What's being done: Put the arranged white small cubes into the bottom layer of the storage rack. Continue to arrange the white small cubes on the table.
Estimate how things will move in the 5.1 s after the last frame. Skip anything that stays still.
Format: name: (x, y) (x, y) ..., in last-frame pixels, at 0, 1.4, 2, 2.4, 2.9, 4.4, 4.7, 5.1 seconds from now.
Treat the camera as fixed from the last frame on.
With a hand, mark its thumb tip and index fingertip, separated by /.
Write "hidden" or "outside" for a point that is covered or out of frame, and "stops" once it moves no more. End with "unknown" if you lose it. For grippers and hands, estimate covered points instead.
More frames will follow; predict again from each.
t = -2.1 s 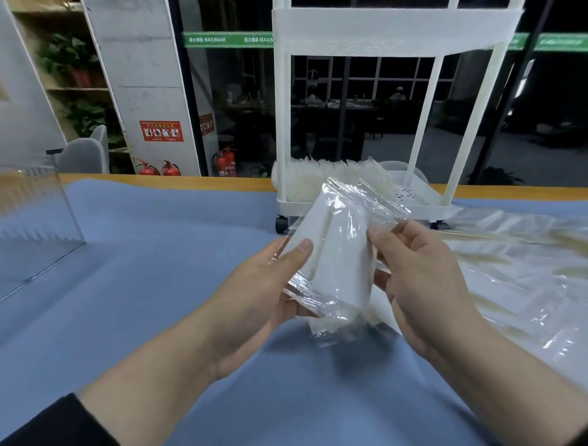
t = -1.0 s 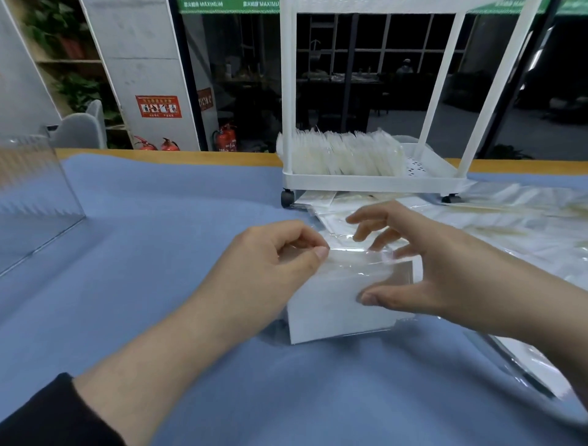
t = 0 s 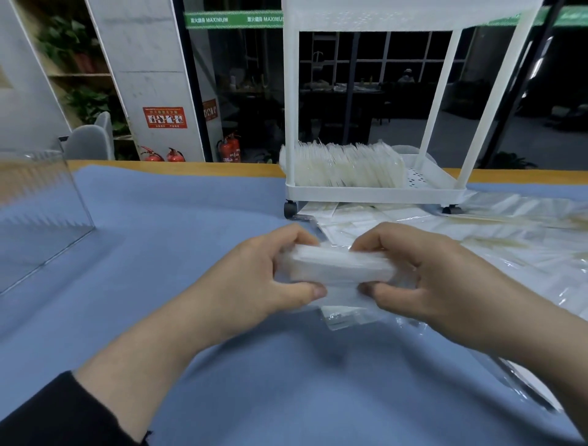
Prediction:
stack of white plastic-wrapped packets: (338, 272) (412, 140) (395, 158) (393, 156) (401, 165) hidden hidden hidden
stack of white plastic-wrapped packets: hidden hidden hidden hidden hidden (474, 252) (479, 228) (452, 207)
left hand: (325, 293)/(321, 254) (295, 146)/(290, 125) (290, 152)/(289, 128) (295, 155)/(284, 130) (301, 156)/(288, 123) (430, 269)/(426, 243) (426, 249)/(420, 225) (454, 229)/(411, 159)
right hand: (362, 287)/(354, 261) (428, 139)/(436, 134) (402, 127)/(400, 151) (394, 131)/(392, 151) (411, 121)/(405, 146) (483, 266)/(477, 240) (497, 224)/(484, 229) (499, 186)/(481, 184)

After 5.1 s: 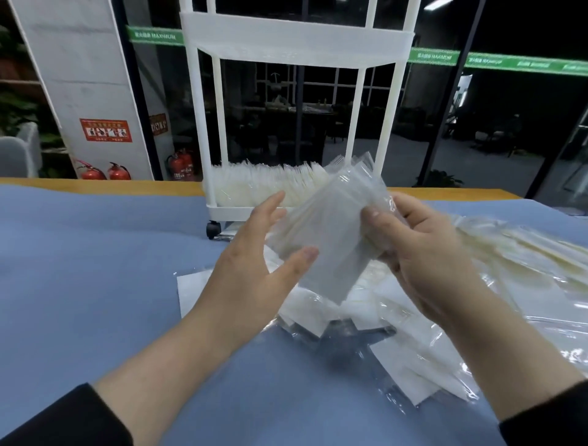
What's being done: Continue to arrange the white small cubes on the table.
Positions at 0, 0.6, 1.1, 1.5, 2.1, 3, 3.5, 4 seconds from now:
stack of white plastic-wrapped packets: (333, 228) (193, 278) (164, 298) (172, 280) (190, 290) (153, 271) (146, 245) (143, 240)
white packet in clear wrapper: hidden hidden hidden hidden hidden (257, 295) (250, 267) (230, 260)
left hand: (320, 250)/(290, 185) (177, 296)/(176, 275) (182, 302)/(186, 281) (160, 289)/(157, 282) (180, 298)/(176, 289) (125, 280)/(132, 279) (126, 259)/(127, 251) (133, 256)/(126, 235)
right hand: (367, 209)/(353, 208) (207, 289)/(200, 250) (191, 272)/(202, 297) (245, 219)/(236, 232) (198, 297)/(203, 237) (248, 316)/(251, 271) (276, 265)/(270, 275) (257, 254)/(237, 249)

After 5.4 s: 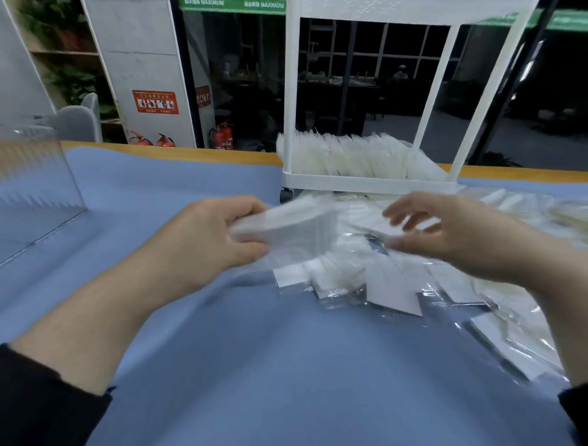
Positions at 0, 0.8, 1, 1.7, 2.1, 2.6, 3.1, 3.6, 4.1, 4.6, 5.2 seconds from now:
stack of white plastic-wrapped packets: (287, 233) (296, 247) (312, 252) (272, 224) (259, 231) (255, 214) (259, 190) (304, 242) (297, 243) (296, 259) (297, 247)
white packet in clear wrapper: hidden (382, 233) (364, 208) hidden hidden hidden hidden hidden hidden hidden hidden
white packet in clear wrapper: hidden hidden hidden (343, 261) (328, 259) (322, 248) (324, 245) hidden hidden hidden hidden
left hand: (267, 246)/(267, 236) (266, 255)/(283, 239) (284, 262)/(299, 247) (251, 235)/(248, 230) (242, 236)/(240, 233) (237, 224)/(235, 219) (245, 206)/(246, 183) (298, 263)/(300, 224) (290, 244)/(284, 200) (286, 270)/(294, 221) (281, 270)/(283, 209)
right hand: (385, 244)/(381, 217) (397, 208)/(401, 225) (401, 195)/(396, 204) (344, 320)/(329, 245) (317, 283)/(320, 251) (343, 262)/(344, 260) (347, 240)/(344, 241) (312, 251)/(319, 195) (320, 250)/(320, 216) (318, 265)/(307, 240) (321, 254)/(313, 219)

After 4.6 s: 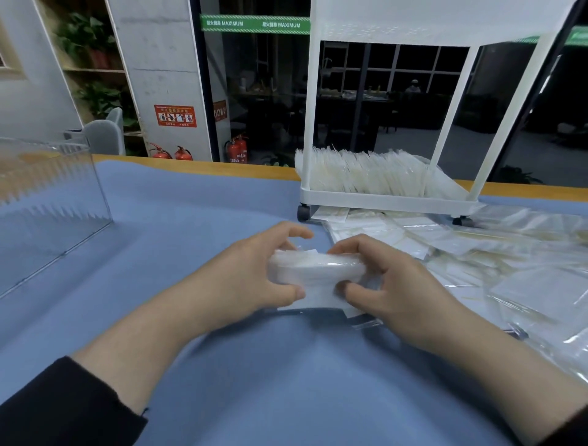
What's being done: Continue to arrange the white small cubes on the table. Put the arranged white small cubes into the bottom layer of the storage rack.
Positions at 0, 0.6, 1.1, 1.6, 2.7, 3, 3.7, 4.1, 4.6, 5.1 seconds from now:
stack of white plastic-wrapped packets: (317, 278) (318, 266) (321, 271) (492, 173) (426, 167) (429, 176) (425, 167) (432, 176) hidden hidden
left hand: (307, 289)/(316, 240) (301, 289)/(305, 228) (310, 285)/(309, 264) (332, 177)/(325, 154) (314, 165)/(314, 155) (315, 164)/(314, 156) (312, 164)/(312, 157) (313, 164)/(313, 157) (304, 128)/(295, 130) (328, 226)/(325, 213)
right hand: (339, 285)/(329, 259) (343, 273)/(335, 239) (347, 279)/(343, 261) (519, 183)/(528, 187) (443, 150)/(450, 139) (422, 145)/(435, 161) (439, 153)/(442, 153) (441, 151)/(437, 136) (420, 121)/(415, 136) (371, 279)/(371, 244)

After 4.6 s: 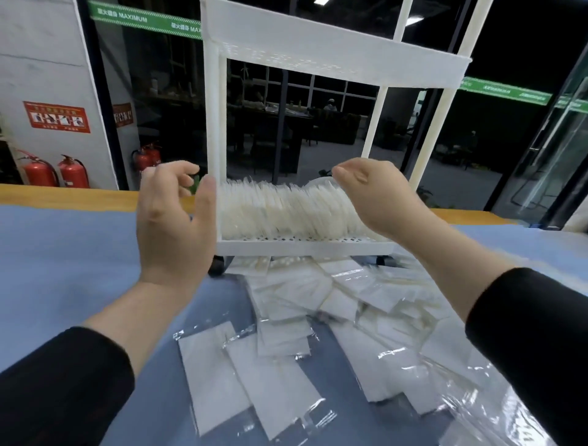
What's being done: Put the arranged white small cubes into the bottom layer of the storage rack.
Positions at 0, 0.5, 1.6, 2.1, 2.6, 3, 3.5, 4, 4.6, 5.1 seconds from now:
left hand: (203, 174)/(194, 172) (242, 304)/(239, 281) (208, 293)/(214, 288) (205, 286)/(217, 286) (266, 336)/(269, 321) (263, 331)/(264, 309) (262, 319)/(266, 286) (276, 353)/(275, 338) (275, 349)/(275, 334) (262, 314)/(261, 320)
right hand: (342, 167)/(338, 180) (298, 391)/(297, 322) (242, 312)/(240, 259) (279, 287)/(270, 289) (325, 291)/(323, 281) (313, 277)/(320, 262) (299, 318)/(296, 335) (332, 279)/(326, 263) (312, 262)/(319, 251) (333, 287)/(332, 296)

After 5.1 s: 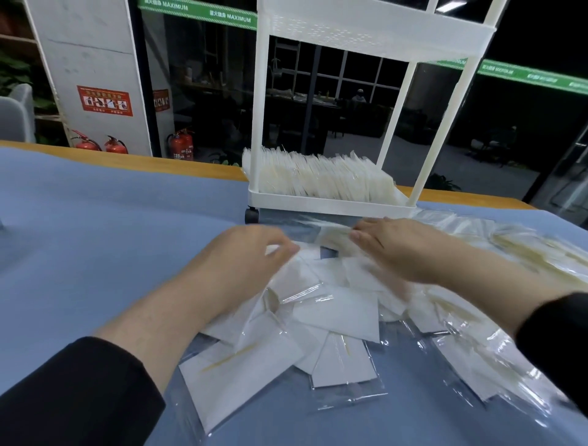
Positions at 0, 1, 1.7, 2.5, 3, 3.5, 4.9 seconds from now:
bunch of white plastic-wrapped packets: hidden (311, 289) (324, 270) (323, 233) (331, 266) (328, 275) (246, 232)
left hand: (294, 241)/(292, 250) (257, 301)/(257, 290) (257, 300)/(243, 266) (270, 196)/(278, 214) (321, 198)/(318, 207) (306, 270)/(310, 270) (218, 244)/(221, 247)
right hand: (353, 229)/(352, 242) (348, 276)/(317, 273) (347, 260)/(343, 266) (355, 241)/(348, 241) (335, 258)/(334, 243) (329, 274)/(327, 242) (297, 236)/(304, 227)

